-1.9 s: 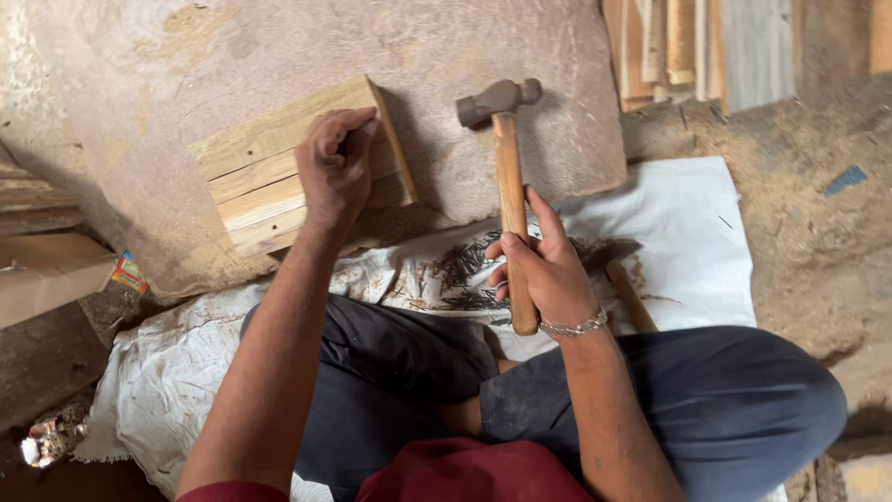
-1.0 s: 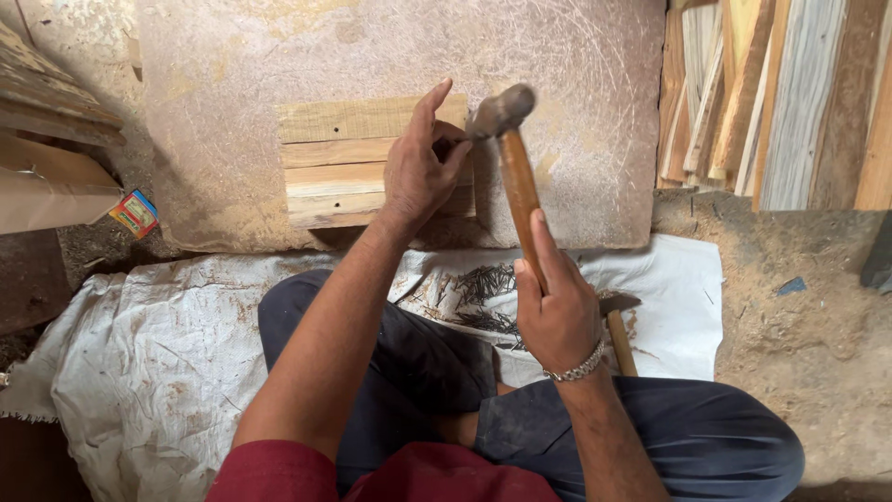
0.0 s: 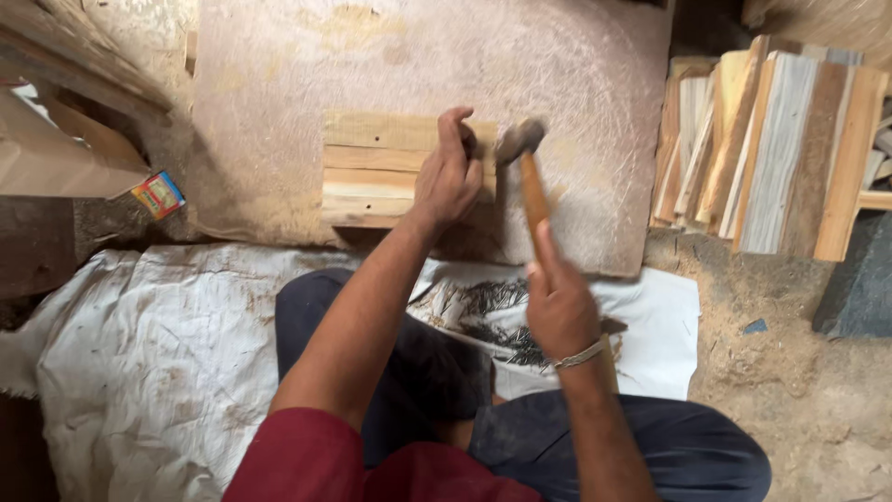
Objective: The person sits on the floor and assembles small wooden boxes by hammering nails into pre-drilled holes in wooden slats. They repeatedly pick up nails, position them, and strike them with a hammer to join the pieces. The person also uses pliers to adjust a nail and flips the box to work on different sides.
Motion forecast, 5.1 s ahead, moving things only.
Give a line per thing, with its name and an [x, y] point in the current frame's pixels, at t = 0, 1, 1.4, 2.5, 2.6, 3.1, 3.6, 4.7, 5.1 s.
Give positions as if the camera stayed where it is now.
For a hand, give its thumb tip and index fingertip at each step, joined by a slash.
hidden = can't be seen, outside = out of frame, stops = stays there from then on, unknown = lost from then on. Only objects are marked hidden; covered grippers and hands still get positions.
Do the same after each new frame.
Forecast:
ball-peen hammer with wooden handle: [532, 195] [568, 268] [556, 269] [560, 269] [562, 269] [569, 269] [551, 241] [529, 230] [706, 266]
left hand: [470, 158]/[464, 106] [483, 181]/[473, 160] [485, 352]/[485, 344] [459, 177]/[464, 177] [462, 178]/[468, 178] [478, 187]/[485, 184] [489, 194]/[482, 142] [479, 178]/[469, 138] [478, 182]/[470, 148]
right hand: [530, 267]/[548, 224] [553, 302]/[577, 267] [540, 301]/[564, 269] [544, 302]/[567, 270] [546, 304]/[569, 272] [550, 307]/[575, 273] [539, 312]/[564, 267] [536, 293]/[557, 252] [589, 290]/[617, 259]

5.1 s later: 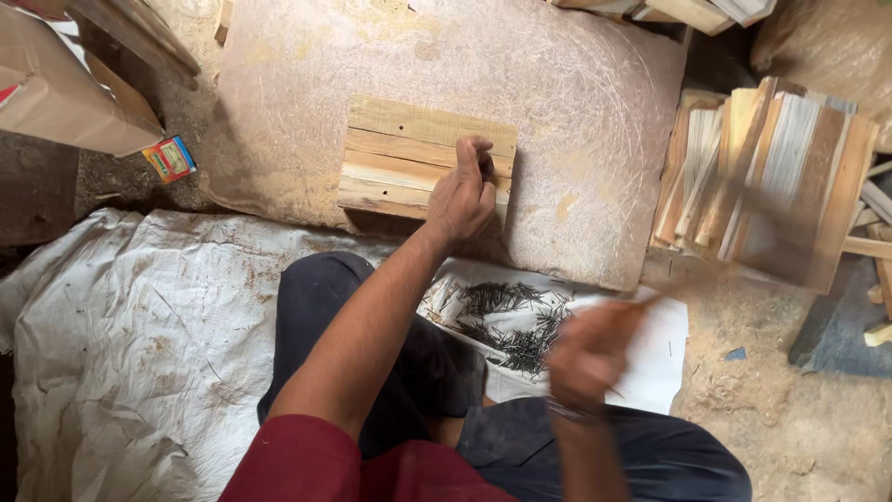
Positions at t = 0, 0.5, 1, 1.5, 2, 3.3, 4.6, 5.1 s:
ball-peen hammer with wooden handle: [704, 272] [560, 280] [571, 284] [586, 289] [572, 286] [575, 275] [560, 264] [784, 307]
left hand: [485, 180]/[482, 145] [477, 169]/[478, 137] [475, 351]/[479, 339] [468, 334]/[470, 333] [469, 235]/[466, 237] [489, 210]/[498, 196] [467, 142]/[461, 99] [478, 142]/[471, 100]
right hand: [590, 287]/[621, 259] [531, 320]/[567, 285] [530, 306]/[556, 279] [533, 309]/[554, 280] [533, 307]/[557, 280] [536, 323]/[575, 287] [535, 328]/[566, 290] [697, 311]/[714, 304]

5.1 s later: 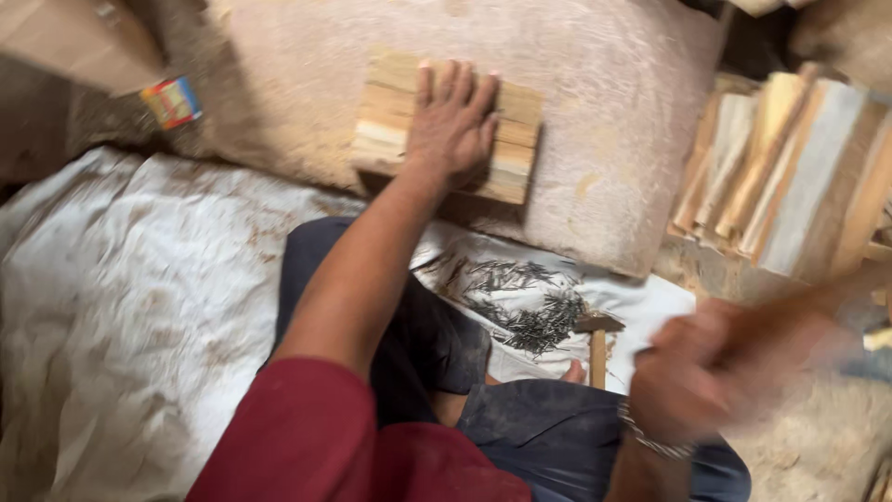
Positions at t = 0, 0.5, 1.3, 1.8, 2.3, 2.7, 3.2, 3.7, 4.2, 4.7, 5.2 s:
ball-peen hammer with wooden handle: [808, 307] [801, 285] [561, 256] [563, 264] [570, 263] [570, 263] [570, 263] [570, 263] [570, 263] [565, 274] [542, 259]
small slatted wooden box: [447, 128] [450, 125] [449, 121] [450, 126] [464, 128] [473, 158] [429, 151] [427, 161] [421, 155] [445, 154] [445, 154]
left hand: [495, 116]/[491, 70] [500, 114]/[495, 71] [496, 109]/[491, 62] [432, 79]/[392, 63] [415, 135]/[375, 137] [408, 112]/[381, 78] [340, 145]/[314, 134] [433, 120]/[424, 101] [424, 116]/[413, 101] [459, 310]/[468, 305] [486, 315]/[494, 312]
right hand: [714, 306]/[731, 300] [695, 313]/[779, 291] [533, 299]/[569, 268] [528, 286]/[558, 259] [480, 171]/[487, 155] [531, 238]/[566, 223] [472, 209]/[511, 187] [451, 231]/[483, 218] [443, 223]/[475, 212] [539, 302]/[558, 284] [511, 291]/[541, 275]

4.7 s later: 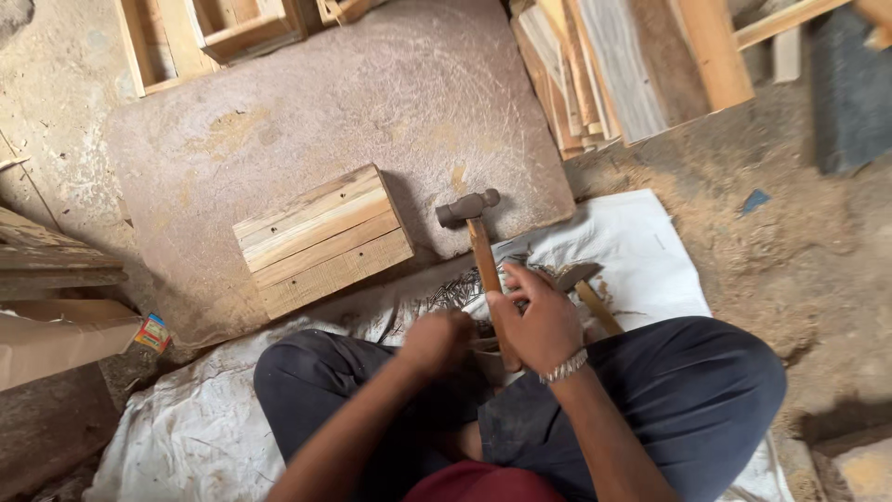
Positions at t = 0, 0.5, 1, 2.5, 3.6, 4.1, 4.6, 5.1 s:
ball-peen hammer with wooden handle: [485, 265] [488, 254] [480, 277] [499, 267] [376, 202] [337, 203] [354, 210] [497, 230]
small slatted wooden box: [323, 240] [323, 240] [323, 240] [323, 240] [337, 239] [345, 235] [355, 229] [356, 225]
left hand: [462, 339]/[469, 328] [489, 328]/[495, 320] [358, 198]/[355, 186] [363, 176]/[367, 167] [379, 171]/[320, 129] [355, 175]/[317, 138] [352, 170]/[327, 146] [349, 160]/[326, 140]
right hand: [492, 299]/[506, 269] [492, 295]/[514, 262] [405, 172]/[400, 156] [502, 310]/[498, 293] [424, 247]/[410, 196] [407, 240]/[387, 201] [418, 218]/[404, 168] [504, 268]/[525, 224]

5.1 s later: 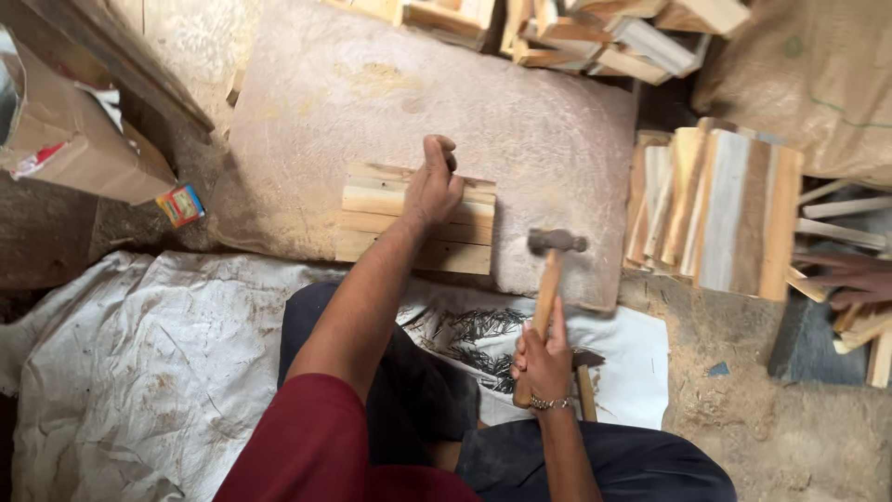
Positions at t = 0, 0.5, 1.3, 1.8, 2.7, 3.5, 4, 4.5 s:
ball-peen hammer with wooden handle: [548, 293] [539, 286] [527, 291] [527, 291] [541, 299] [444, 212] [433, 190] [451, 160]
left hand: [456, 167]/[449, 140] [481, 358]/[477, 350] [507, 353]/[508, 349] [442, 315]/[448, 298] [379, 170]/[380, 164] [387, 177]/[358, 129] [392, 176]/[353, 124] [372, 181]/[353, 136]
right hand: [529, 325]/[556, 298] [516, 312]/[545, 289] [428, 189]/[424, 177] [394, 185]/[397, 171] [526, 346]/[517, 333] [461, 289]/[479, 246] [450, 265]/[464, 221] [464, 255]/[482, 211]

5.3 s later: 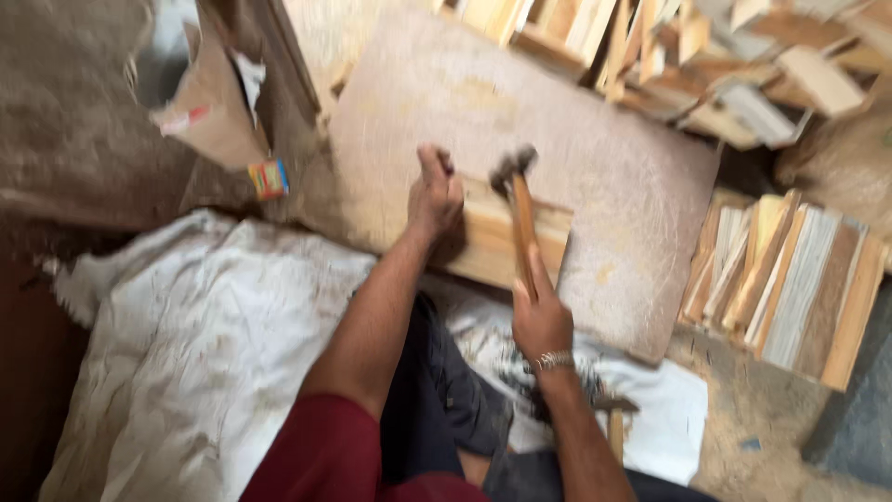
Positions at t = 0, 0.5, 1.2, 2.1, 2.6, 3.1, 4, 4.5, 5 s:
ball-peen hammer with wooden handle: [524, 226] [598, 334] [600, 330] [608, 336] [607, 334] [614, 324] [604, 290] [609, 291] [591, 294]
left hand: [451, 171]/[442, 149] [479, 181]/[464, 163] [502, 379]/[500, 373] [513, 224]/[516, 220] [523, 232]/[529, 227] [536, 241]/[543, 234] [542, 246]/[543, 186] [534, 234]/[541, 189] [537, 230]/[538, 195]
right hand: [518, 289]/[539, 252] [572, 365]/[593, 342] [558, 349]/[573, 328] [551, 354]/[566, 332] [554, 360]/[568, 336] [562, 361]/[597, 335] [565, 349]/[591, 315] [574, 341]/[598, 311] [562, 341]/[588, 311]

